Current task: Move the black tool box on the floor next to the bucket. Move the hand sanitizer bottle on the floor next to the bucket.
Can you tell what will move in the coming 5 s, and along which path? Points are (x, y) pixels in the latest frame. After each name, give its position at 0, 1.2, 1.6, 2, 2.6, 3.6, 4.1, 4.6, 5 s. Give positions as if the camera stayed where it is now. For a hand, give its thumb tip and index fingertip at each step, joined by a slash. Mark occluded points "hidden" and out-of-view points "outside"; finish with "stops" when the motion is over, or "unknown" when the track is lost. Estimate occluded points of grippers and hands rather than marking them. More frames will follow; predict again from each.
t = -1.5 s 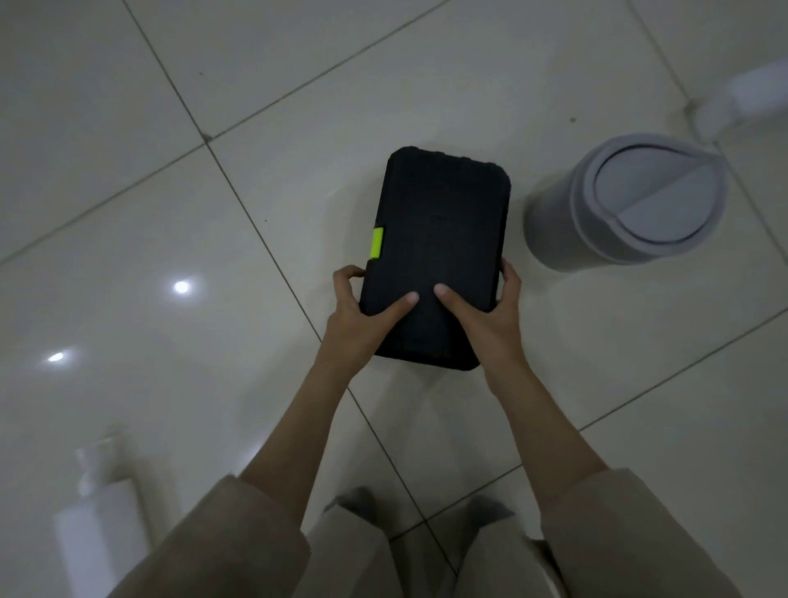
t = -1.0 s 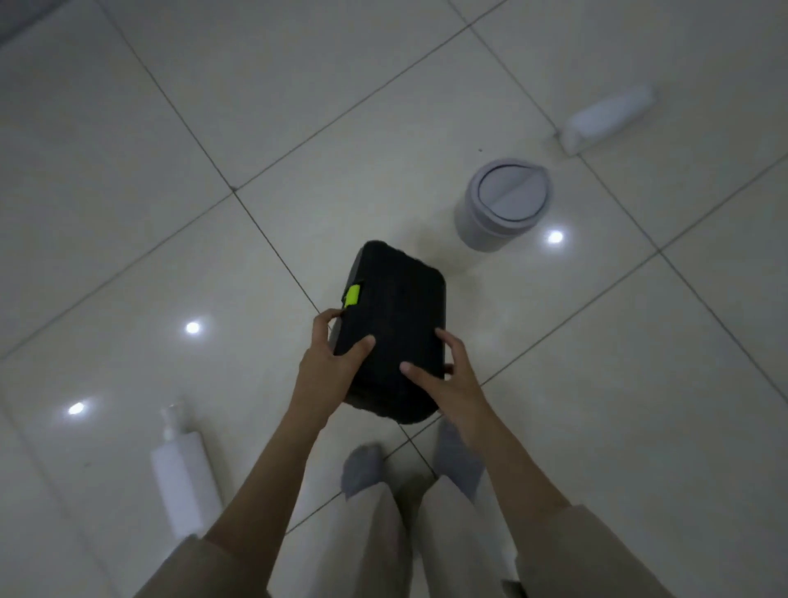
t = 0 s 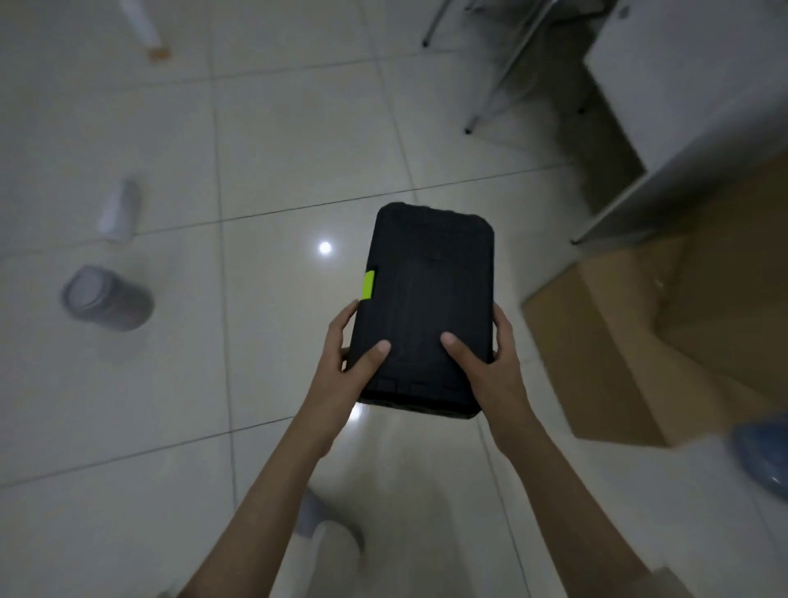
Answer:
black tool box with green latch: (426, 308) outside (758, 499) (731, 498) outside hidden hidden hidden hidden
left hand: (406, 345)/(378, 300) outside (743, 495)/(719, 462) (703, 498)/(701, 476) outside unknown
right hand: (457, 338)/(497, 296) outside (750, 510)/(758, 516) (719, 529)/(719, 523) outside unknown

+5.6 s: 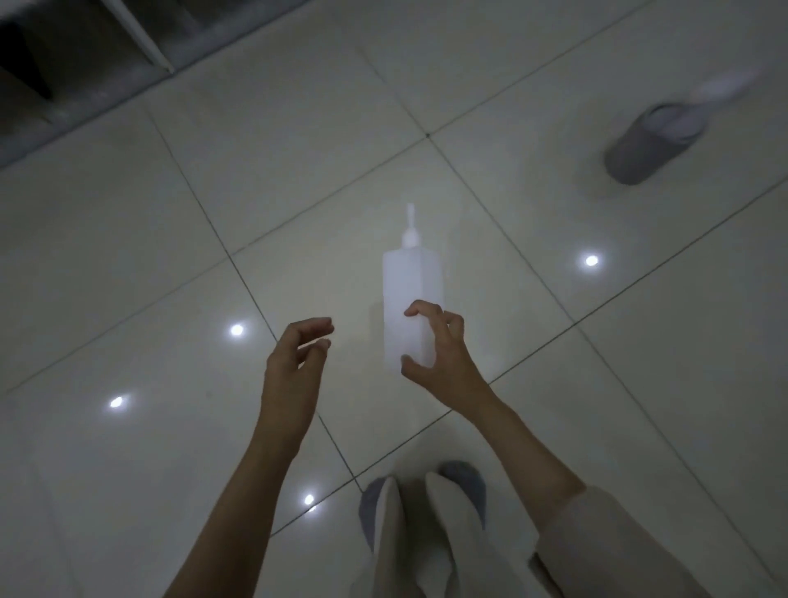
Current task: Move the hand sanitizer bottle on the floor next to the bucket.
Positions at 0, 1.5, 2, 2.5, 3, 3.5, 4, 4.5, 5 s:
white pump bottle: (412, 308) hidden outside outside outside (696, 7) outside hidden hidden
white pump bottle: (721, 89) (721, 89) (721, 89) (721, 89) (721, 89) (743, 63) outside hidden hidden

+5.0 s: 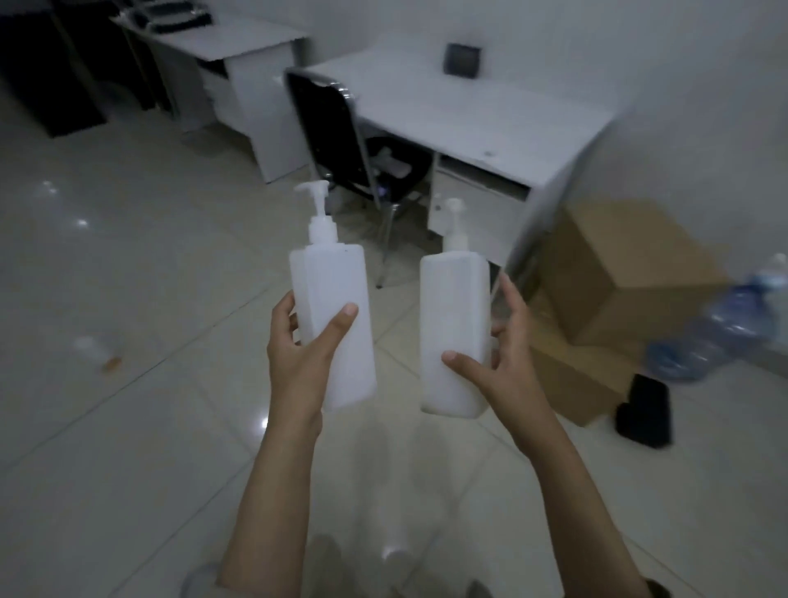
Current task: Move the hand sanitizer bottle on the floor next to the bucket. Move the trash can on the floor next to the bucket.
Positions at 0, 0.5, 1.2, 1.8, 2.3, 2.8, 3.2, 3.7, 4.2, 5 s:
white pump bottle: (334, 323) (730, 350) outside outside outside (723, 397) (718, 394) (723, 391) (723, 391) hidden
white pump bottle: (454, 333) outside outside outside outside (754, 421) (750, 420) (750, 420) (750, 420) hidden
left hand: (371, 308)/(326, 285) (776, 350)/(711, 301) outside outside outside (731, 408)/(719, 389) (724, 405)/(710, 386) (766, 337)/(762, 334) outside outside
right hand: (462, 357)/(527, 279) outside outside outside outside (744, 422)/(763, 424) (741, 431)/(764, 438) (777, 354)/(776, 352) outside outside

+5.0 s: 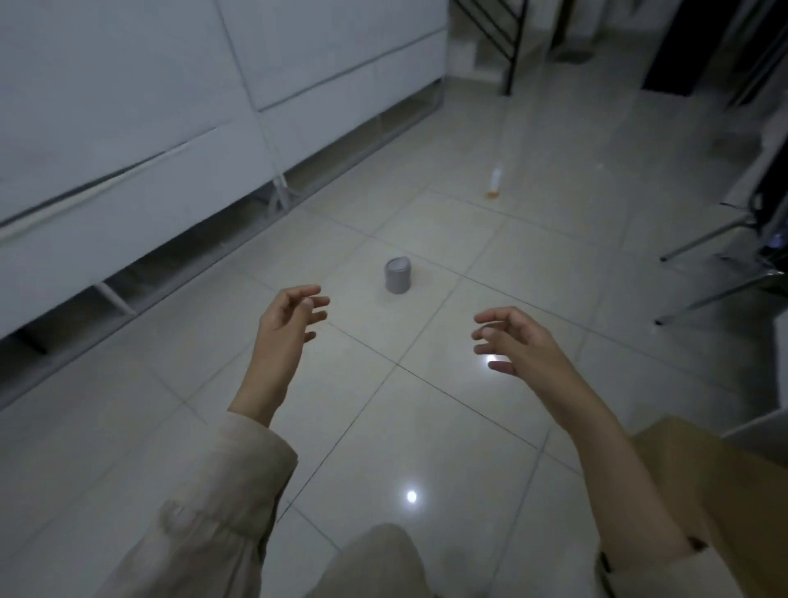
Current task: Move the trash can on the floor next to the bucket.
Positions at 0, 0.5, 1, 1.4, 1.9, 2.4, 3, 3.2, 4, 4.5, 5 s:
small gray trash can with swing lid: (398, 275) (398, 275) (398, 275) (398, 275) (398, 275) (397, 277) (430, 200) (458, 193) (699, 398) outside outside
left hand: (298, 298)/(312, 289) (287, 242)/(298, 234) (349, 202)/(354, 198) (355, 190)/(359, 188) (373, 256)/(371, 258) (387, 265)/(383, 270) (427, 196)/(418, 185) (454, 192)/(450, 176) (702, 370)/(723, 376) outside outside
right hand: (476, 328)/(466, 320) (436, 237)/(427, 231) (441, 188)/(435, 185) (418, 186)/(415, 182) (403, 249)/(408, 250) (400, 259)/(404, 260) (446, 185)/(444, 188) (479, 181)/(475, 184) (713, 404)/(740, 430) outside outside

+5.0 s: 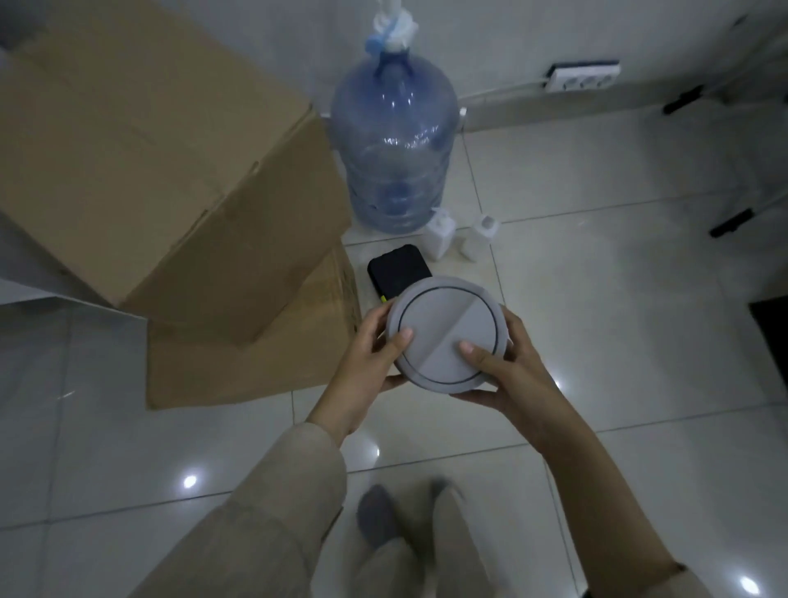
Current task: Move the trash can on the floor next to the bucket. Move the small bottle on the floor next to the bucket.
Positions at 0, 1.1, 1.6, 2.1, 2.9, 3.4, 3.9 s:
small gray trash can with swing lid: (447, 334) (433, 364) (417, 367) hidden hidden hidden hidden
left hand: (413, 328)/(407, 300) (422, 375)/(405, 351) (364, 390)/(360, 370) outside unknown
right hand: (460, 348)/(480, 305) (452, 372)/(463, 347) (410, 380)/(408, 363) outside unknown

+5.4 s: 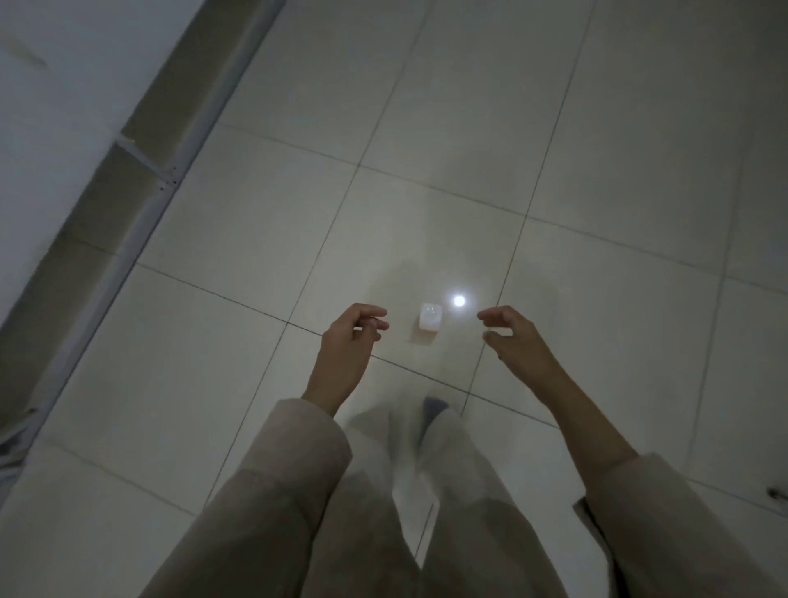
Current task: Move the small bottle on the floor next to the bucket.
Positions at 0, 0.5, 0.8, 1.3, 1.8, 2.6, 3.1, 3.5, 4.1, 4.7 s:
pump bottle with orange liquid: (430, 318) (430, 318) (426, 318) (446, 258) hidden hidden hidden hidden hidden hidden
left hand: (368, 322)/(386, 315) (382, 298)/(393, 296) (391, 303)/(400, 302) (439, 265)/(433, 206) unknown
right hand: (486, 334)/(478, 316) (429, 321)/(432, 299) (430, 315)/(428, 311) (466, 221)/(465, 217) unknown

